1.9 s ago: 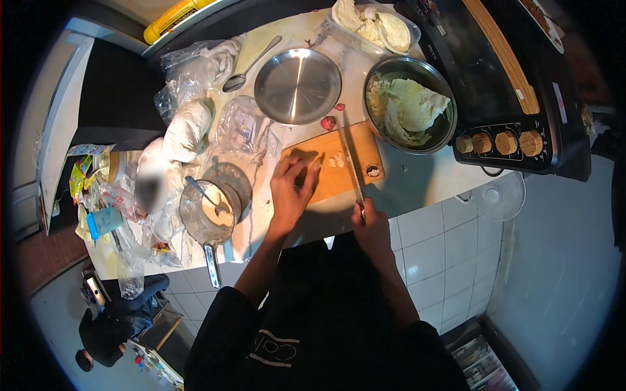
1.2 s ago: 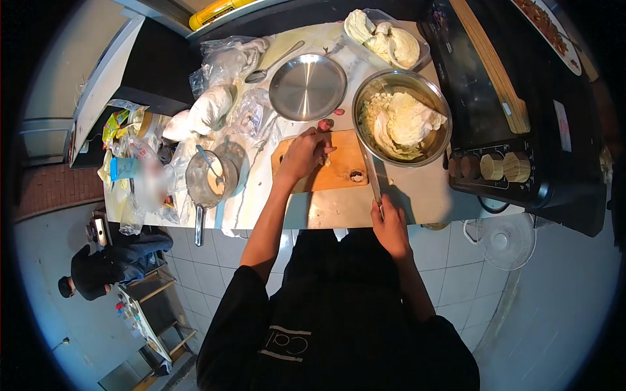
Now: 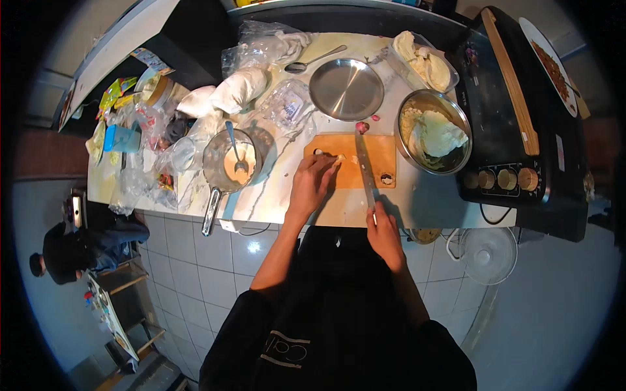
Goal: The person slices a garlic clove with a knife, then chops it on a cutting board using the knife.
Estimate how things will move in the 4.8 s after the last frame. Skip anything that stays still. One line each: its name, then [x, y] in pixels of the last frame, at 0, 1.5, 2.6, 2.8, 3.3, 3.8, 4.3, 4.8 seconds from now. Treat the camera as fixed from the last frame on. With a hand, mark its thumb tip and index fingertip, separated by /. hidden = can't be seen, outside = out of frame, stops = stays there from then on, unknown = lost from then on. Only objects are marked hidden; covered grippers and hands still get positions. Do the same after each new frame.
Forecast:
long kitchen knife: [367, 176] [348, 166] stops
right hand: [368, 210]/[372, 203] [345, 200]/[353, 199] [344, 201]/[352, 201] [345, 199]/[353, 200] [343, 196]/[351, 196] stops

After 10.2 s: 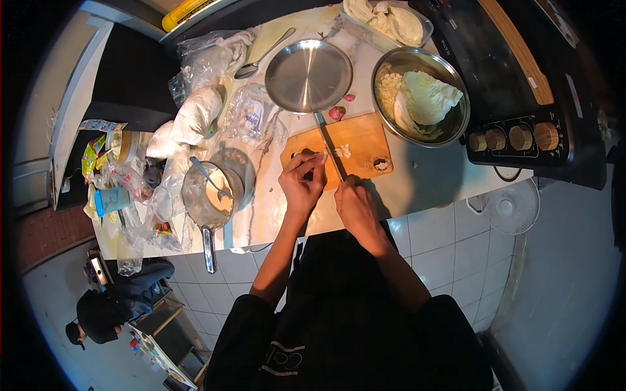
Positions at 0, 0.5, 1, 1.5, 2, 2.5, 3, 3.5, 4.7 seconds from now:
right hand: [341, 183]/[348, 184] [340, 189]/[340, 150] [342, 190]/[335, 152] [346, 190]/[336, 152] [342, 193]/[336, 156] [346, 189]/[336, 150] [343, 191]/[336, 155] [339, 196]/[330, 159] [342, 192]/[333, 153]

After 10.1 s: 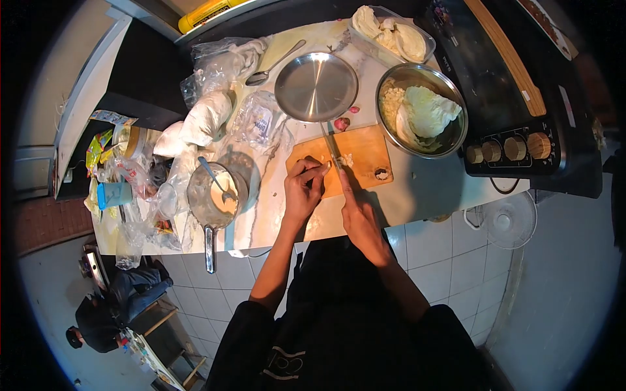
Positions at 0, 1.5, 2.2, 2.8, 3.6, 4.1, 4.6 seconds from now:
right hand: [350, 206]/[346, 168] [348, 202]/[347, 163] [351, 208]/[345, 169] [344, 201]/[344, 164] stops

